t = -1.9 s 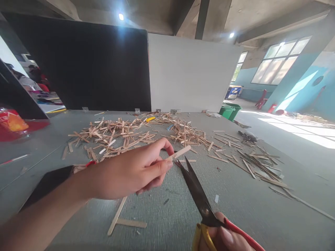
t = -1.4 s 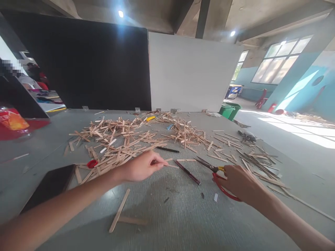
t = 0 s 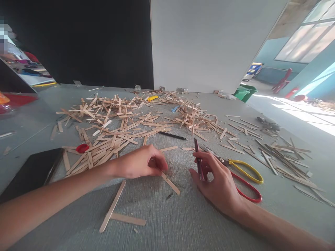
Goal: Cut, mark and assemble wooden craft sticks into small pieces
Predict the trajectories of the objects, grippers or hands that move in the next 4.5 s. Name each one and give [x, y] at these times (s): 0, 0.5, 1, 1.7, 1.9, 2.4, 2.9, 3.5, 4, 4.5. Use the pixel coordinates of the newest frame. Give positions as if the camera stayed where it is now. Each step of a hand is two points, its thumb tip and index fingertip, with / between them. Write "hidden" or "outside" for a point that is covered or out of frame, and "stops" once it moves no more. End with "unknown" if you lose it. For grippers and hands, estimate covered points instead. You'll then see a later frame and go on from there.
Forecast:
short wooden craft stick: [171, 183] [162, 183] [173, 188] [169, 194] stops
dark red pen: [198, 159] [210, 193] [213, 208] [195, 192] [192, 195] [189, 195] [189, 196] [193, 203] [194, 204] [195, 201]
left hand: [163, 176]/[167, 175] [160, 174]/[162, 173] [171, 180]/[168, 173] [181, 176]/[170, 183] [179, 178]/[168, 185] [180, 179]/[169, 185] [181, 179]/[168, 183] [179, 178]/[169, 182] [176, 175]/[168, 183] [176, 174]/[168, 182]
right hand: [194, 168]/[194, 158] [192, 182]/[186, 178] [188, 184]/[180, 182] [179, 185]/[171, 187] [178, 187]/[170, 188] [177, 186]/[168, 186] [178, 186]/[169, 187] [176, 189]/[171, 198] [175, 186]/[172, 198] [174, 186]/[167, 192]

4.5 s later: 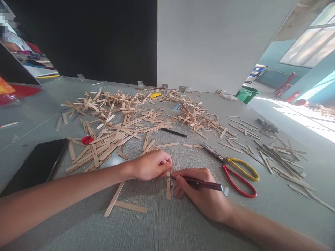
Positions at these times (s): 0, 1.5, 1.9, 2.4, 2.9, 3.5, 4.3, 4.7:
short wooden craft stick: [169, 185] [174, 176] [175, 174] [175, 175] [175, 175] [175, 173] stops
dark red pen: [198, 182] [199, 172] [201, 177] [200, 175] [199, 175] [201, 175] [200, 170] [201, 167]
right hand: [175, 177]/[168, 183] [179, 167]/[177, 179] [181, 171]/[175, 180] [181, 173]/[174, 179] [179, 174]/[173, 179] [181, 173]/[173, 175] [181, 167]/[177, 174] [183, 165]/[180, 176]

